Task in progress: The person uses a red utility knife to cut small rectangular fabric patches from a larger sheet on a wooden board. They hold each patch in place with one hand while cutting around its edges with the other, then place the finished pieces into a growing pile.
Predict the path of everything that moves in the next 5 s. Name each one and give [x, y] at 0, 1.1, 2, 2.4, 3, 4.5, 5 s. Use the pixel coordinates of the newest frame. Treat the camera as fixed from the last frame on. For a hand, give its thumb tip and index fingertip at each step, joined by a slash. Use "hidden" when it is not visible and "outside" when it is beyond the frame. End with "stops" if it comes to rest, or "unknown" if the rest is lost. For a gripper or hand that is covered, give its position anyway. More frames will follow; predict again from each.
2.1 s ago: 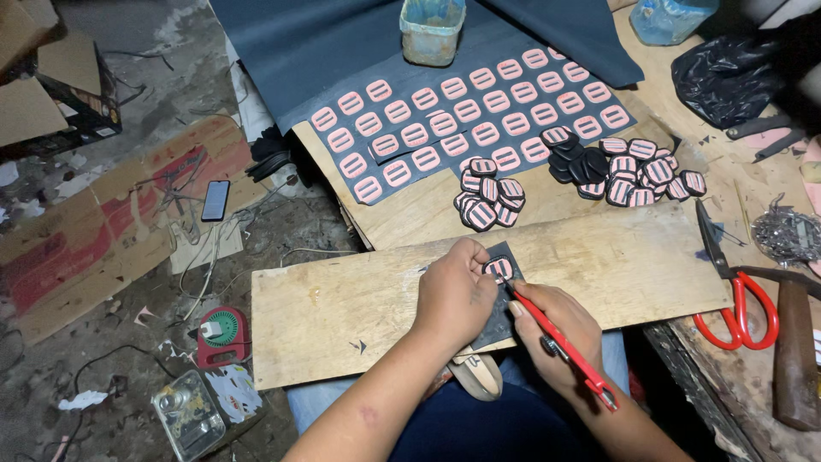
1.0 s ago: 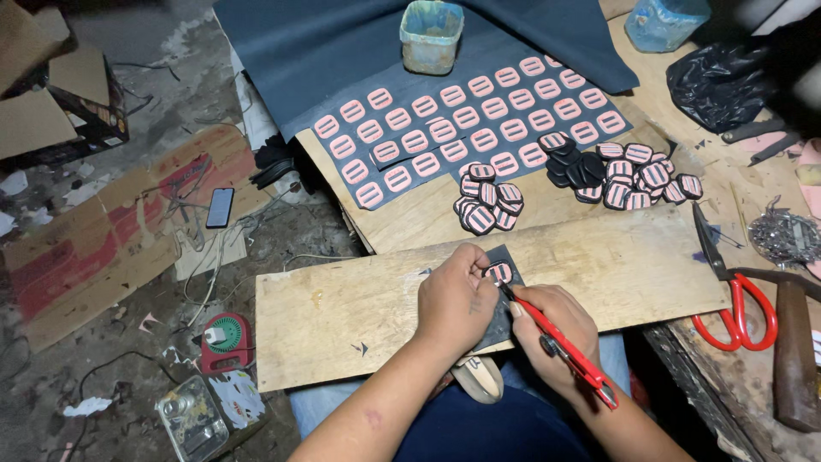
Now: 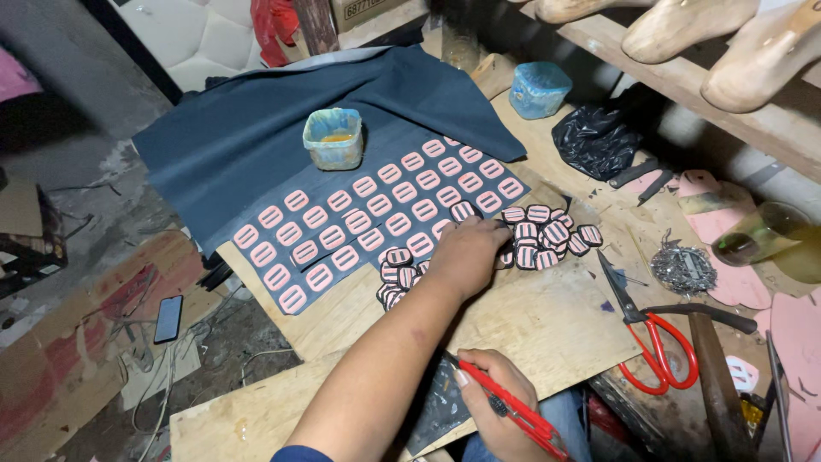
red utility knife: [505, 403] [512, 398] [487, 415] [478, 413] [471, 434] [475, 452] outside
pink and black patch: hidden [330, 415] [400, 410] [398, 408] [402, 404] [394, 408] [405, 404]
left hand: [491, 254]/[510, 235] [339, 443]/[322, 406] [401, 435]/[396, 415] [400, 435]/[393, 414] [406, 433]/[400, 416] [395, 434]/[386, 417] [395, 415]/[386, 397]
right hand: [464, 377]/[466, 357] [465, 380]/[469, 358] [434, 405]/[437, 379] [426, 402]/[428, 379] [422, 426]/[421, 407] [426, 434]/[425, 410] [416, 438]/[417, 423]

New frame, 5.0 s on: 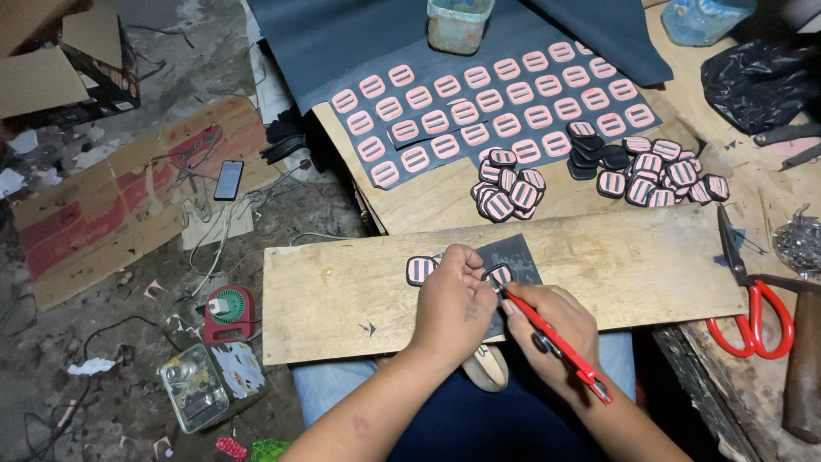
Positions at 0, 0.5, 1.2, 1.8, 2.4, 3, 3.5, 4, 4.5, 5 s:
red utility knife: [553, 341] [610, 320] [598, 315] [586, 312] [564, 299] [570, 306] [559, 314] [531, 327] [562, 327] [553, 335]
pink and black patch: [421, 269] [421, 269] [425, 271] [491, 271] stops
left hand: [485, 283]/[480, 265] [492, 265]/[491, 251] [431, 276]/[429, 259] [490, 298]/[483, 276] [489, 292]/[485, 270] [494, 292]/[491, 278] [488, 292]/[480, 268] [485, 293]/[481, 266] [486, 284]/[479, 259] [484, 274]/[479, 255]
right hand: [507, 306]/[513, 292] [566, 289]/[563, 271] [551, 286]/[549, 270] [539, 285]/[539, 267] [516, 279]/[519, 259] [520, 289]/[518, 274] [513, 290]/[516, 268] [494, 290]/[501, 273] [516, 300]/[520, 278] [511, 305]/[514, 288]

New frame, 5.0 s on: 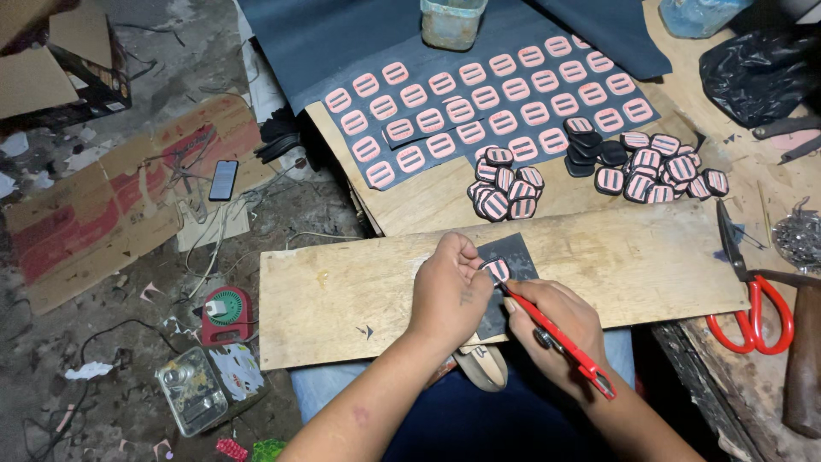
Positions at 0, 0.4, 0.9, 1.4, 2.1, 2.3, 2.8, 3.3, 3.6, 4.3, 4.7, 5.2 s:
red utility knife: [554, 336] [593, 334] [594, 322] [594, 319] [577, 314] [563, 314] [556, 314] [564, 321] [571, 324] [531, 335] [558, 338] [550, 352]
pink and black patch: [495, 271] [503, 254] [522, 193] stops
pink and black patch: [431, 269] [437, 268] [445, 266] [437, 277] [490, 280] [489, 280] [485, 279] [489, 280] [486, 277] [485, 274] [491, 280] [492, 278]
left hand: [483, 274]/[477, 255] [492, 252]/[489, 247] [438, 268]/[448, 242] [439, 286]/[431, 267] [488, 299]/[480, 275] [485, 304]/[481, 282] [485, 300]/[481, 281] [488, 303]/[483, 284] [487, 300]/[477, 281] [480, 300]/[476, 282] [480, 296]/[478, 274] [481, 283]/[472, 260]
right hand: [511, 306]/[514, 289] [550, 304]/[553, 282] [548, 293]/[546, 274] [549, 290]/[546, 271] [531, 289]/[534, 268] [515, 289]/[522, 269] [508, 287]/[513, 268] [515, 298]/[515, 285] [519, 298]/[521, 280] [489, 302]/[495, 283] [509, 310]/[510, 288] [505, 316]/[509, 297]

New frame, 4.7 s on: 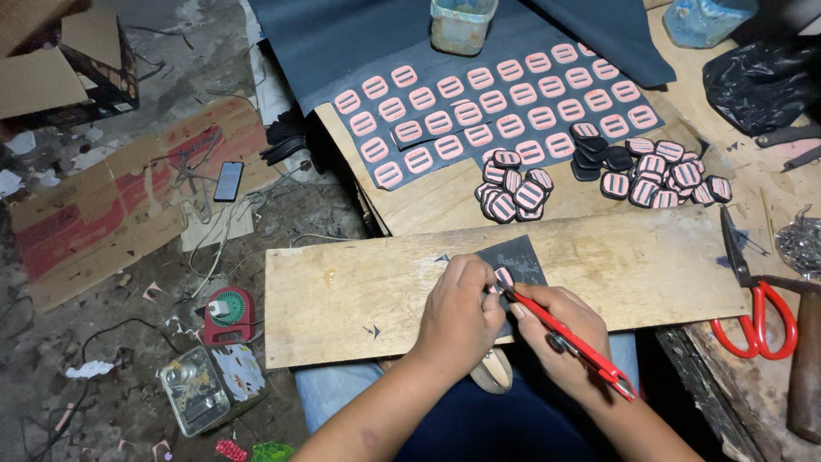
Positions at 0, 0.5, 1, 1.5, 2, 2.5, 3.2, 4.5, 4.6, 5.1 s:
red utility knife: [566, 339] [559, 352] [596, 322] [583, 327] [575, 325] [582, 322] [590, 313] [581, 317] [581, 318] [575, 320]
pink and black patch: [502, 278] [500, 278] [509, 236] hidden hidden hidden hidden hidden hidden hidden
stack of pink and black patches: [588, 158] [588, 158] [588, 158] [597, 161] [602, 151] [608, 148] [440, 266] stops
left hand: [488, 296]/[486, 274] [489, 284]/[480, 261] [497, 239]/[498, 230] [603, 180]/[610, 144] [598, 169]/[604, 154] [611, 145]/[626, 121] [436, 276]/[436, 255] [507, 305]/[503, 284] [507, 306]/[503, 283] [508, 305]/[502, 290]
right hand: [517, 311]/[518, 289] [513, 316]/[518, 298] [551, 291]/[555, 272] [543, 295]/[547, 277] [537, 296]/[542, 278] [540, 293]/[547, 276] [545, 287]/[549, 269] [535, 294]/[538, 273] [534, 296]/[537, 274] [529, 295]/[528, 279]

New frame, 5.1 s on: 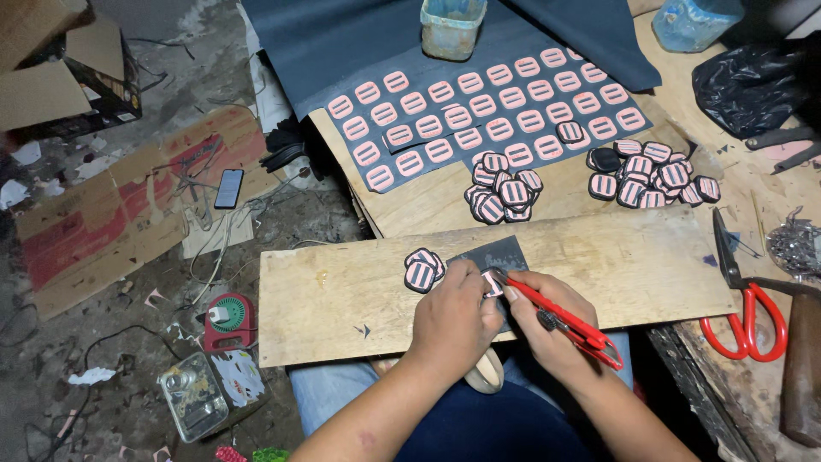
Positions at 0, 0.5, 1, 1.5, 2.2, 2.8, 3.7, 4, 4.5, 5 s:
red utility knife: [557, 318] [567, 331] [575, 342] [560, 333] [532, 358] [571, 340] [599, 356] [601, 340] [598, 335] [602, 327]
pink and black patch: [491, 284] [493, 284] [497, 285] [496, 284] [497, 282] [505, 286] [507, 285] [483, 196] hidden hidden
pink and black patch: [419, 276] [419, 276] [419, 276] [419, 276] [419, 276] [419, 276] [419, 276] [420, 276] [421, 277] [491, 280]
left hand: [491, 304]/[485, 289] [493, 309]/[484, 289] [492, 308]/[489, 292] [495, 307]/[489, 291] [488, 309]/[487, 296] [493, 288]/[483, 262] [494, 285]/[493, 271] [489, 203]/[481, 181] [429, 284]/[423, 261] [507, 295]/[496, 265]
right hand: [512, 293]/[511, 277] [520, 307]/[521, 290] [526, 315]/[527, 295] [514, 305]/[520, 286] [499, 311]/[504, 293] [523, 311]/[527, 291] [552, 315]/[558, 294] [559, 307]/[560, 286] [556, 303]/[557, 284] [560, 298]/[558, 280]

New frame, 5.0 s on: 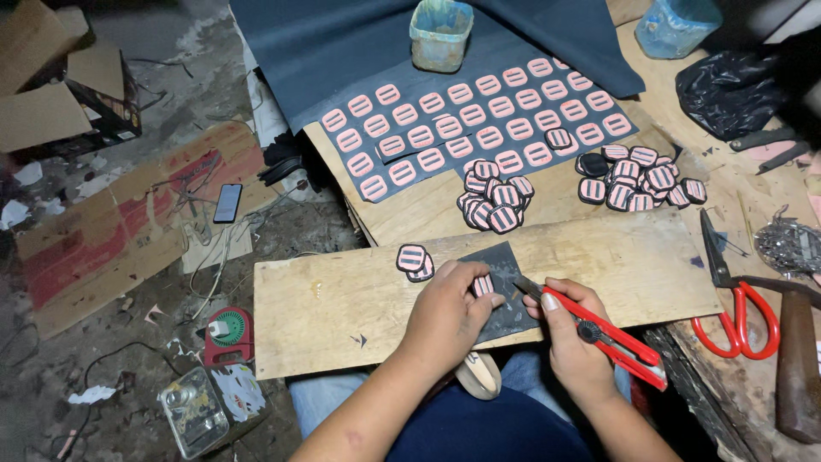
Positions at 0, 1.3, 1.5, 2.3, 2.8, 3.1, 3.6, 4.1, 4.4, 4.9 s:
red utility knife: [594, 329] [554, 322] [561, 325] [549, 332] [530, 355] [551, 355] [552, 359] [586, 339] [582, 336] [589, 327]
pink and black patch: [482, 285] [482, 292] [484, 291] [481, 292] [484, 290] [484, 292] [489, 293] [501, 221] stops
pink and black patch: [410, 257] [410, 257] [410, 257] [410, 257] [410, 257] [410, 257] [410, 257] [410, 257] [413, 256] [456, 270]
left hand: [498, 299]/[486, 270] [482, 313]/[473, 296] [484, 315]/[476, 297] [478, 315]/[475, 297] [477, 311]/[478, 300] [474, 308]/[471, 281] [477, 295]/[471, 269] [479, 223]/[477, 206] [412, 249]/[414, 228] [451, 279]/[452, 254]
right hand: [551, 301]/[550, 283] [504, 305]/[503, 287] [510, 310]/[507, 294] [500, 307]/[500, 286] [489, 319]/[493, 302] [502, 326]/[503, 306] [504, 330]/[506, 312] [540, 312]/[538, 292] [538, 309]/[534, 290] [545, 300]/[539, 284]

